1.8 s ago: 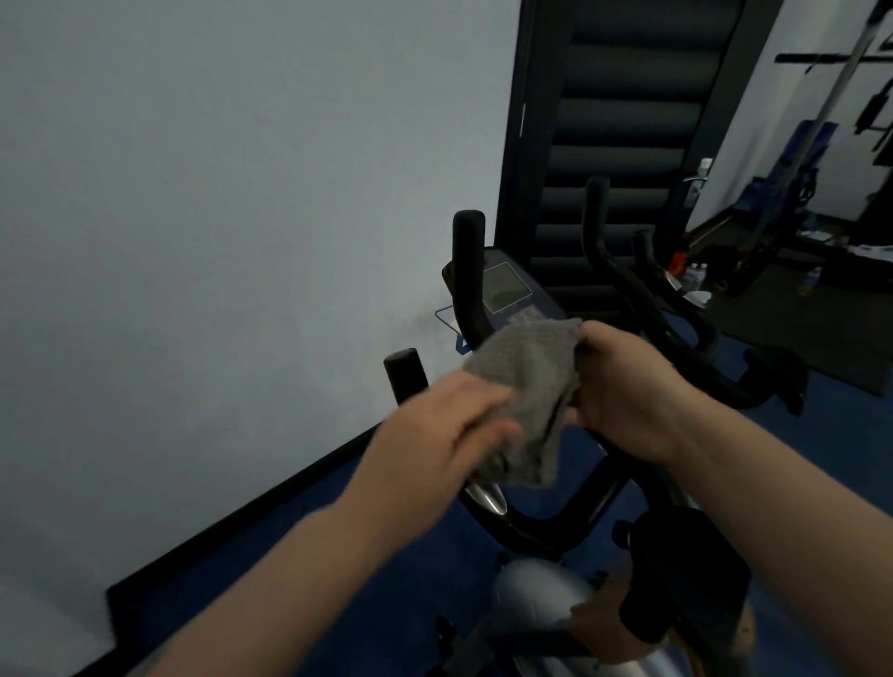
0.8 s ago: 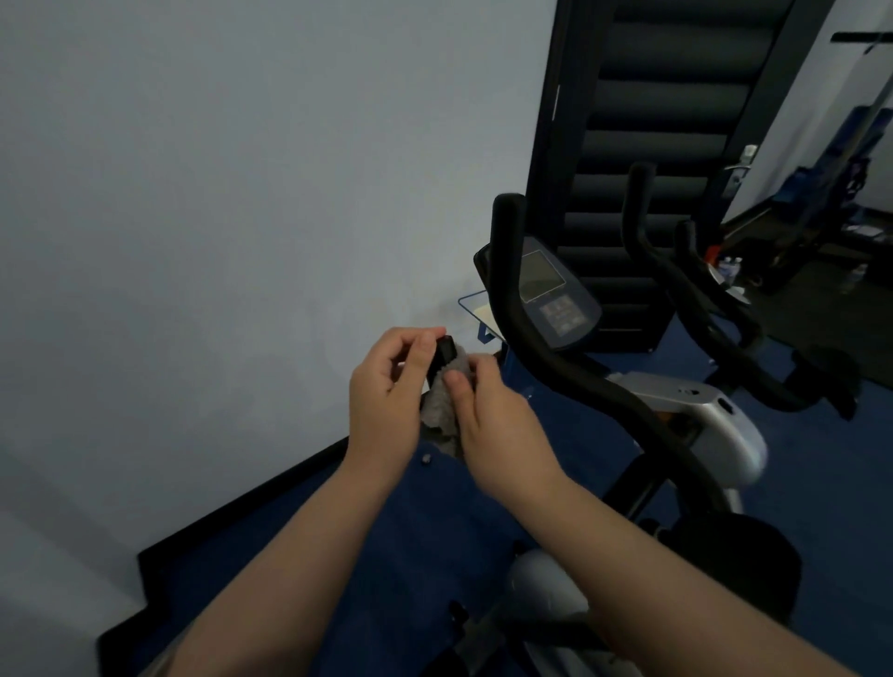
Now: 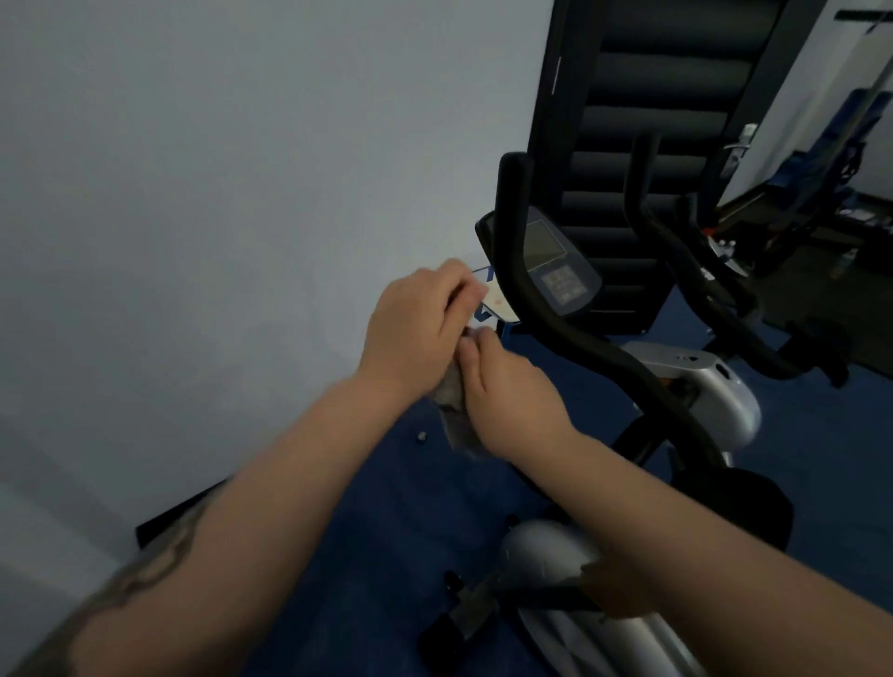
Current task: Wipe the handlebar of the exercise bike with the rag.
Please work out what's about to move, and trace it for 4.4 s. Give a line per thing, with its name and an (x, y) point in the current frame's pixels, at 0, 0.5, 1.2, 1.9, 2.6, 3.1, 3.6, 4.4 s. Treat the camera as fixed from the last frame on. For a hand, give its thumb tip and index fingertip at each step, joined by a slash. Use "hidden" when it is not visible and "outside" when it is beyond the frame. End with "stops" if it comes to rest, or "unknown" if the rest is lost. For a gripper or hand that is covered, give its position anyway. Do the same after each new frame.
grey rag: (455, 409) (459, 393) (531, 460) (579, 492) (600, 480) (605, 499) (558, 497) (455, 401)
left hand: (478, 280)/(475, 301) (470, 273)/(481, 309) (455, 276)/(479, 296) (533, 377)/(522, 417) (531, 378)/(519, 418) (527, 380)/(521, 420) (536, 391)/(532, 417) (476, 285)/(499, 302)
right hand: (456, 362)/(460, 351) (461, 383)/(476, 358) (515, 468)/(510, 421) (574, 512)/(566, 489) (611, 492)/(589, 475) (584, 498)/(604, 487) (538, 498)/(575, 491) (442, 357)/(454, 353)

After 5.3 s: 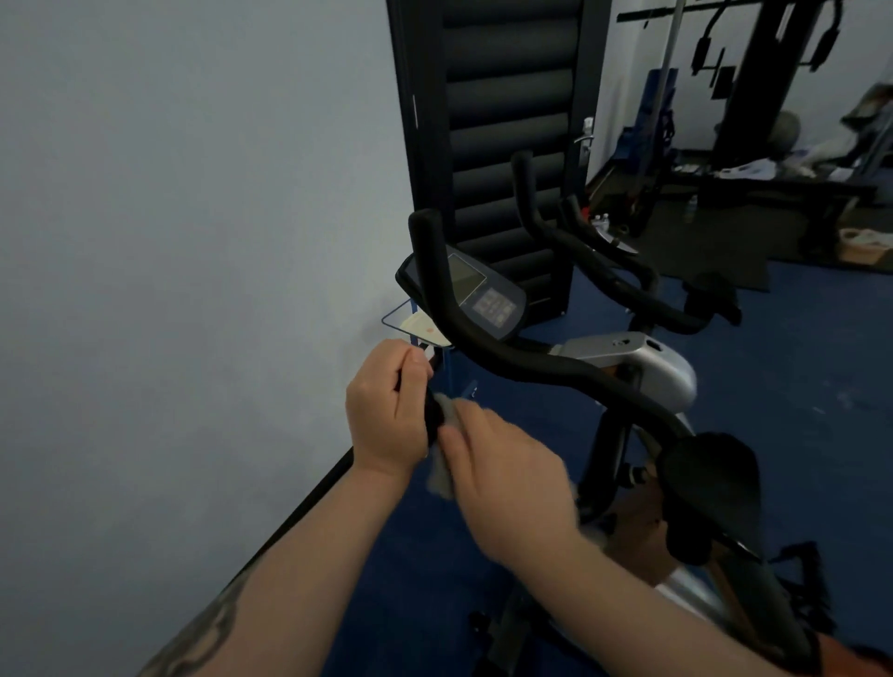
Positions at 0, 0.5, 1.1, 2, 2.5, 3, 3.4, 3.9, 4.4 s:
grey rag: (442, 447) (513, 491) (568, 464) (595, 461) (561, 464) (579, 471) (588, 459) (579, 458) (495, 495)
left hand: (407, 347)/(427, 375) (452, 360)/(436, 374) (462, 392)/(446, 412) (466, 397)/(453, 415) (483, 421)/(479, 429) (479, 417)/(476, 430) stops
right hand: (452, 424)/(451, 420) (519, 463)/(512, 472) (536, 460)/(524, 474) (540, 460)/(525, 486) (544, 472)/(531, 466) (597, 475)/(572, 455) (589, 467)/(561, 464) (544, 469)/(529, 481) (510, 468)/(514, 467)

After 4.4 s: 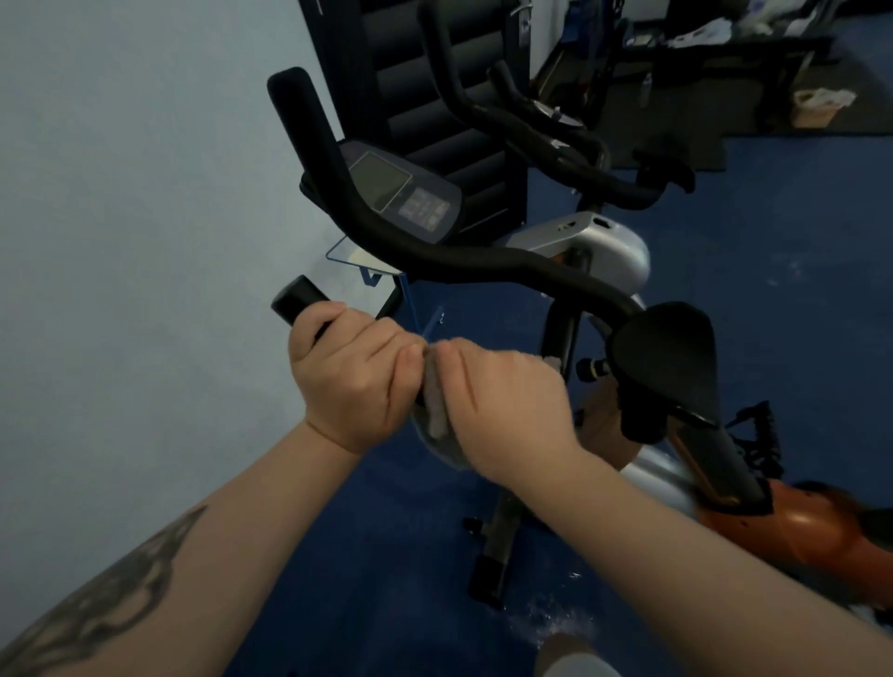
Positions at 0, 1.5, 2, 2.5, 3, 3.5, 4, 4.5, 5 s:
grey rag: (437, 409) (488, 399) (489, 395) (476, 389) (539, 379) (546, 376) (546, 368) (531, 392) (488, 385)
left hand: (398, 324)/(406, 345) (402, 324)/(408, 345) (393, 320)/(401, 343) (383, 316)/(402, 345) (416, 340)/(436, 357) (423, 343)/(439, 363) (422, 340)/(438, 362) (418, 347)/(438, 363) (419, 339)/(411, 364)
right hand: (449, 378)/(456, 376) (491, 423)/(487, 376) (490, 398)/(480, 383) (450, 424)/(471, 377) (567, 394)/(527, 397) (568, 382)/(530, 386) (556, 377)/(527, 374) (533, 393)/(508, 388) (489, 399)/(493, 395)

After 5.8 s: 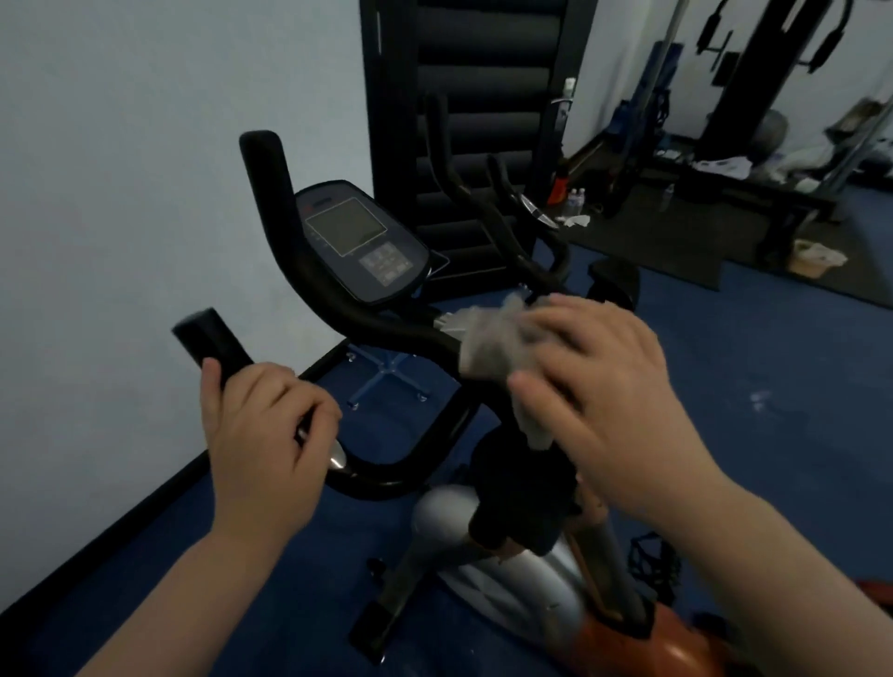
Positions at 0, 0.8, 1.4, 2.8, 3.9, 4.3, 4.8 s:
grey rag: (502, 353) (519, 476) (513, 471) (522, 468) (546, 476) (531, 493) (525, 510)
left hand: (322, 396)/(331, 421) (474, 436)/(495, 427) (481, 447)/(485, 439) (488, 469)/(492, 423) (499, 468)/(488, 425) (514, 477)/(506, 425) (514, 483)/(501, 425)
right hand: (515, 372)/(509, 392) (494, 423)/(498, 421) (478, 407)/(483, 407) (487, 407)/(491, 407) (578, 457)/(551, 464) (565, 476)/(543, 477) (553, 488)/(529, 493)

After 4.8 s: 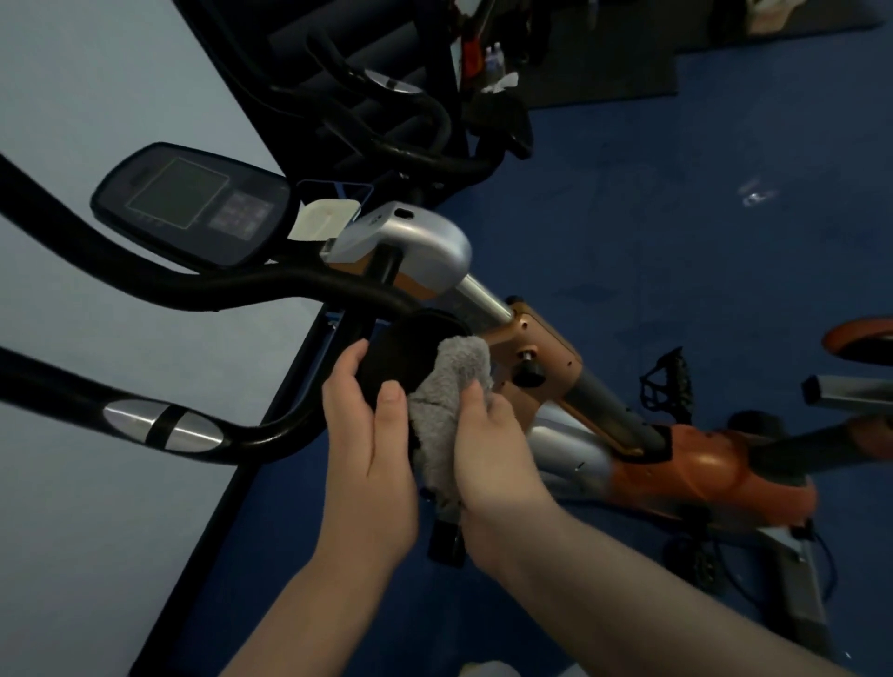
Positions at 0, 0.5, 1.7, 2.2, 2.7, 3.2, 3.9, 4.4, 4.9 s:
grey rag: (444, 405) (446, 416) (486, 410) (417, 305) (405, 369) (406, 391) (425, 392) (428, 388) (429, 409)
left hand: (388, 387)/(370, 333) (381, 381)/(365, 334) (373, 390)/(361, 343) (375, 396)/(354, 367) (417, 412)/(391, 415) (422, 405)/(352, 440) (450, 401)/(365, 437) (459, 405)/(369, 438) (458, 411)/(382, 440)
right hand: (467, 372)/(444, 388) (452, 399)/(438, 420) (481, 371)/(469, 375) (370, 280)/(368, 298) (346, 374)/(368, 377) (346, 470)/(395, 439) (385, 469)/(397, 444) (405, 475)/(401, 440) (393, 489)/(396, 421)

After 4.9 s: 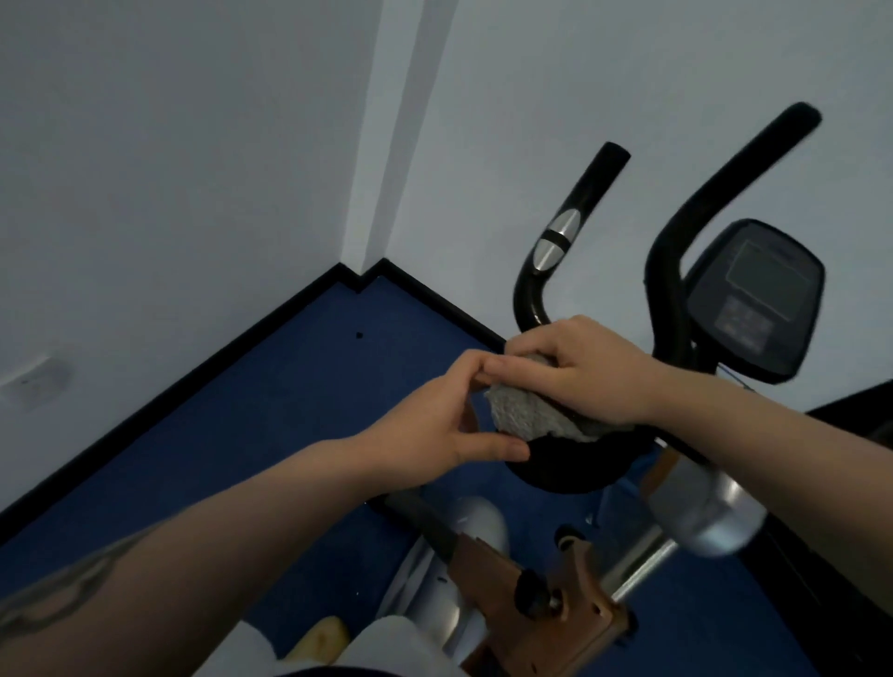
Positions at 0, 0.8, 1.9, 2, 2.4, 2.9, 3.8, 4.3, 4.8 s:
grey rag: (537, 413) (567, 406) (626, 465) (733, 444) (665, 407) (652, 388) (669, 318) (667, 257) (643, 263)
left hand: (527, 448)/(516, 376) (585, 384)/(578, 373) (566, 369)/(552, 407) (595, 341)/(585, 376) (621, 340)/(575, 349) (615, 336)/(570, 346) (622, 199)/(648, 160) (618, 200)/(642, 171) (617, 198)/(640, 166)
right hand: (484, 356)/(531, 388) (585, 381)/(590, 368) (677, 467)/(644, 499) (799, 436)/(777, 457) (683, 403)/(678, 416) (672, 380)/(667, 386) (677, 319)/(686, 312) (667, 267)/(674, 245) (639, 278)/(650, 276)

